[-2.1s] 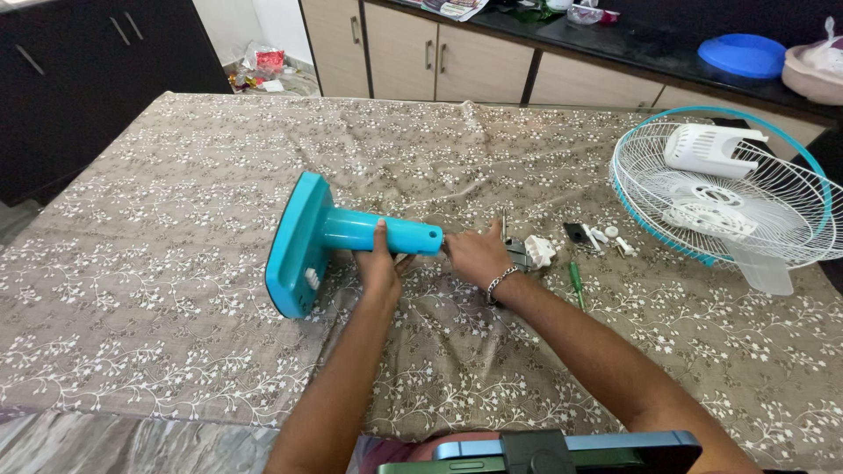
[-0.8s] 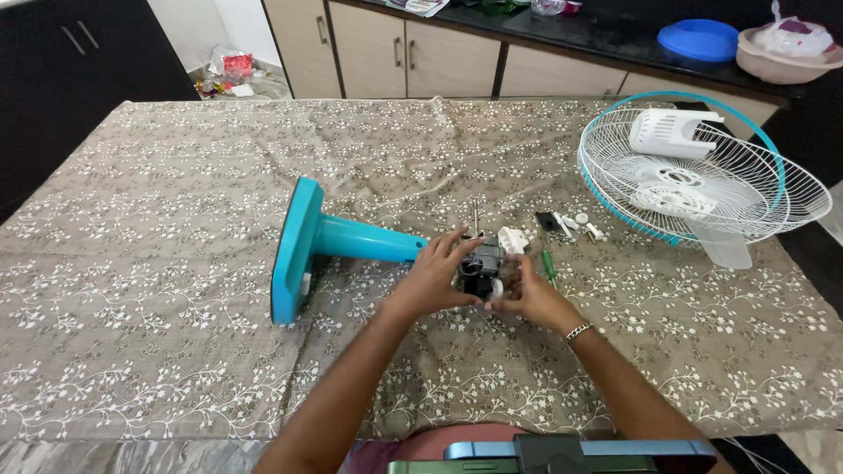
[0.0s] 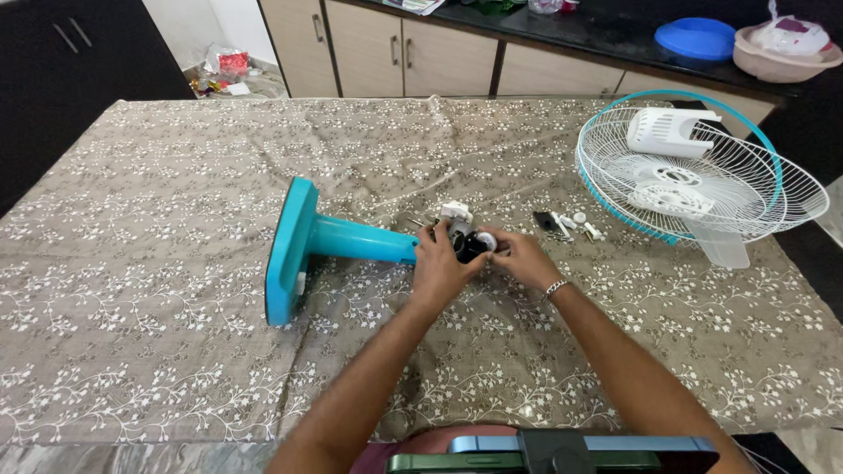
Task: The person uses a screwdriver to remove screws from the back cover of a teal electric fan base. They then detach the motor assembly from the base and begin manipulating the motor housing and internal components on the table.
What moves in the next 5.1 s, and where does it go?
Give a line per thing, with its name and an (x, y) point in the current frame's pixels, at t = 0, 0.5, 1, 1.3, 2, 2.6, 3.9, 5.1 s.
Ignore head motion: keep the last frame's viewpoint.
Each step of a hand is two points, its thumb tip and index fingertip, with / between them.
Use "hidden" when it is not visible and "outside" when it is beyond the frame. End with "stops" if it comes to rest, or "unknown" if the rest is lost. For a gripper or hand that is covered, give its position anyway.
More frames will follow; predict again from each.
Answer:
fan motor assembly: (461, 237) (462, 240) (462, 237) (453, 234) (451, 232) (451, 233) (439, 220) (443, 225)
black gearbox cover: (544, 220) (544, 220) (544, 220) (543, 217) (525, 201) (511, 236) stops
small white gear: (580, 217) (580, 217) (580, 217) (580, 217) (580, 217) (580, 217) (580, 217) (478, 254)
white plastic gear shaft: (561, 224) (561, 224) (561, 224) (561, 224) (561, 224) (561, 224) hidden (510, 247)
left hand: (487, 261)/(440, 220) (460, 270)/(462, 217) (466, 267)/(476, 222) (453, 255)/(468, 218) (457, 255)/(464, 218) (446, 261)/(466, 225) (489, 243)/(489, 230) (472, 262)/(476, 245)
right hand: (490, 259)/(480, 230) (496, 242)/(486, 218) (506, 236)/(502, 216) (543, 230)/(555, 217) (538, 208)/(525, 210) (516, 247)/(524, 241) (591, 210)/(606, 214) (480, 265)/(485, 250)

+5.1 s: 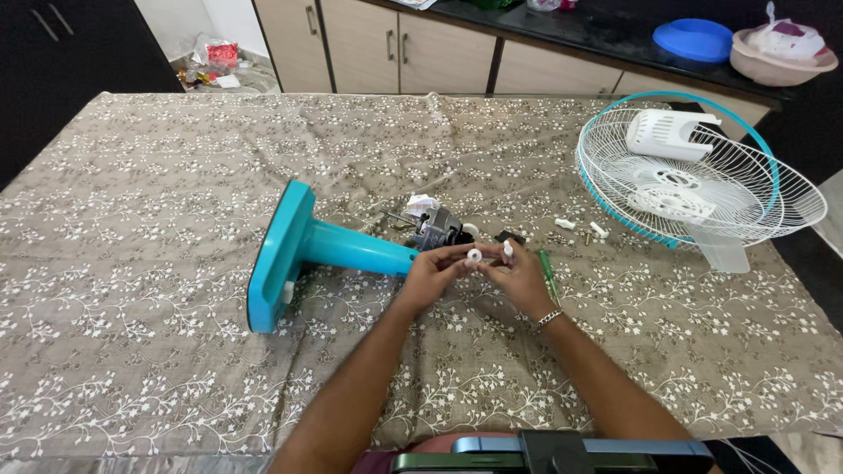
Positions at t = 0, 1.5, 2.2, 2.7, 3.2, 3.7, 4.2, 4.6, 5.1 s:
small white gear: (474, 255) (468, 255) (470, 257) (471, 261) (471, 259) (469, 254) (429, 229) (458, 267) (454, 256)
white plastic gear shaft: (507, 249) (516, 251) (495, 257) (483, 261) (460, 256) (462, 245) (432, 237) (459, 274) (455, 251)
left hand: (468, 264)/(473, 246) (471, 266)/(469, 248) (471, 269)/(471, 248) (472, 270)/(475, 250) (468, 269)/(467, 246) (468, 265)/(459, 233) (443, 251)/(437, 225) (469, 285)/(459, 261) (459, 272)/(452, 249)
right hand: (476, 267)/(482, 251) (503, 252)/(492, 247) (507, 257)/(500, 251) (490, 262)/(487, 253) (484, 265)/(480, 263) (486, 261)/(475, 264) (471, 260)/(479, 241) (469, 251)/(475, 235) (466, 241)/(466, 226)

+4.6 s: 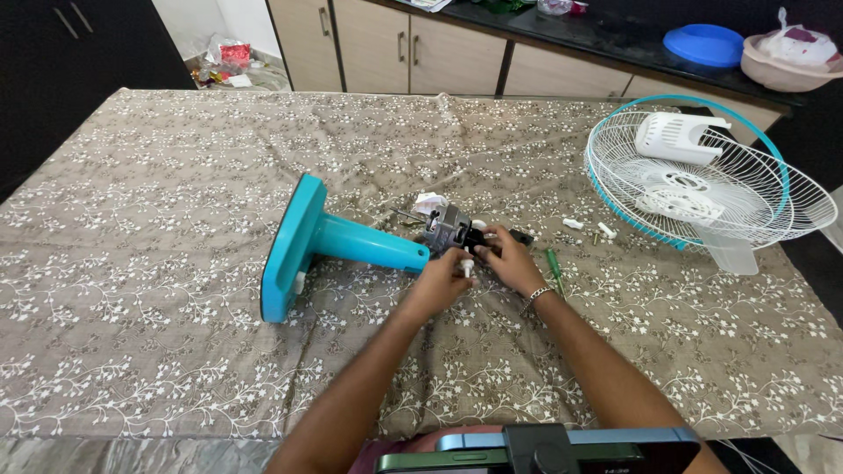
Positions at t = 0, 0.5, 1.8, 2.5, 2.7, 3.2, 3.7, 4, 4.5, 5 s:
small white gear: (466, 265) (463, 253) (464, 246) (465, 241) (466, 240) (466, 232) (468, 227) (469, 229) stops
white plastic gear shaft: (468, 271) (464, 248) (463, 250) hidden hidden hidden hidden hidden hidden hidden
left hand: (477, 282)/(468, 258) (467, 269)/(461, 246) (466, 258)/(458, 240) (463, 258)/(459, 196) (462, 260)/(449, 204) (465, 251)/(443, 202) (458, 257)/(453, 201) (464, 253)/(452, 202) stops
right hand: (478, 249)/(484, 233) (475, 239)/(475, 224) (476, 239)/(474, 222) (485, 245)/(476, 225) (479, 245)/(478, 233) (469, 245)/(473, 242) (470, 244)/(472, 229) (471, 248)/(475, 228) (546, 235)/(553, 235) (519, 244)/(521, 240)

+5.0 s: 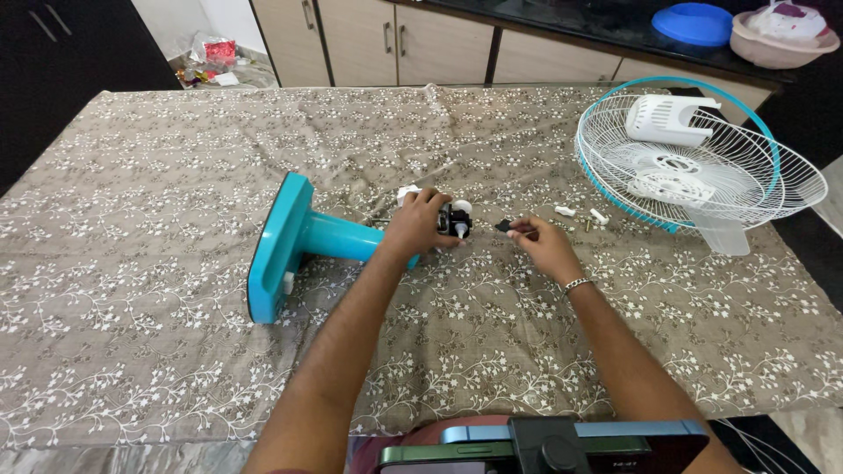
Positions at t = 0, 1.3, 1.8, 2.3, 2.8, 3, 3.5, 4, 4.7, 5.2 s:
teal fan base: (308, 237) (308, 237) (307, 235) (293, 235) stops
fan motor assembly: (445, 219) (440, 228) (435, 224) (439, 228) (451, 220) (460, 225) (456, 230) stops
black gearbox cover: (508, 226) hidden hidden (513, 229) (513, 229) (513, 229) (513, 229) (511, 226) (519, 231) (509, 203)
small white gear: (461, 228) (448, 247) (454, 245) (450, 250) hidden hidden hidden hidden hidden hidden
left hand: (457, 246)/(447, 198) (425, 248)/(438, 194) (418, 277)/(401, 219) (408, 256)/(386, 213) (460, 251)/(426, 202) (464, 256)/(438, 205) (444, 261)/(458, 211) (443, 261)/(444, 213) (435, 261)/(433, 221) (437, 268)/(434, 219)
right hand: (512, 235)/(514, 231) (458, 237)/(468, 230) (424, 240)/(418, 192) (420, 232)/(437, 196) (454, 213)/(465, 201) (465, 217)/(471, 207) (464, 231)/(482, 223) (518, 217)/(527, 224) (516, 246)/(514, 227) (518, 209)/(519, 194)

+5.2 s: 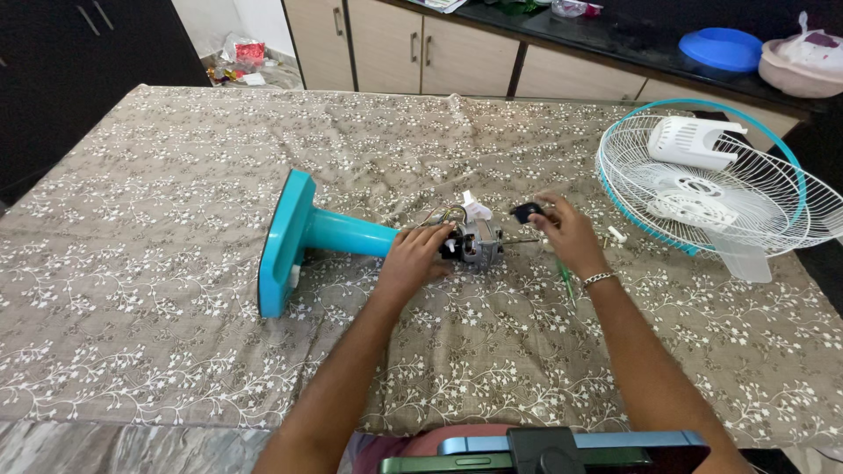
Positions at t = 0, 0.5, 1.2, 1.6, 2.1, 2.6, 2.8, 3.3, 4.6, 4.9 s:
black gearbox cover: (527, 212) (452, 246) (451, 245) stops
left hand: (451, 272)/(451, 223) (446, 262)/(445, 236) (449, 258)/(448, 236) (446, 251)/(448, 228) (451, 248)/(449, 229) stops
right hand: (535, 219)/(537, 204) (460, 254)/(460, 247) (460, 247)/(467, 242) (464, 266)/(481, 216) (483, 269)/(481, 223) (544, 237)/(548, 226) (579, 264)/(572, 259) (588, 255)/(588, 249) (599, 242)/(603, 237) (589, 249)/(597, 243)

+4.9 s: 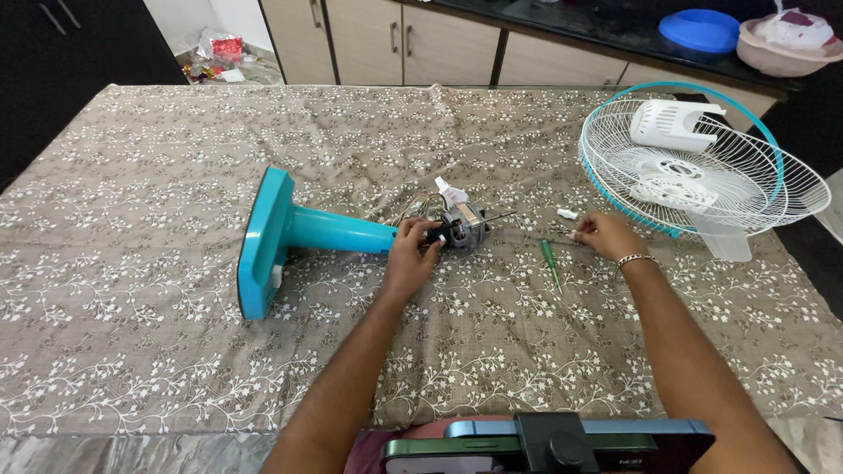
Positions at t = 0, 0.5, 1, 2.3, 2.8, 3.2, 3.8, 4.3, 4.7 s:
green screwdriver: (549, 259) (549, 259) (549, 259) (549, 259) (548, 256) (547, 254) (470, 242) (474, 240) (466, 233)
right hand: (574, 237)/(582, 232) (580, 232)/(581, 234) (517, 224)/(514, 219) (461, 229)/(459, 225) (489, 219)/(501, 225) (533, 253)/(552, 246) (472, 254)/(478, 247) (472, 248)/(480, 241) (475, 250)/(471, 241)

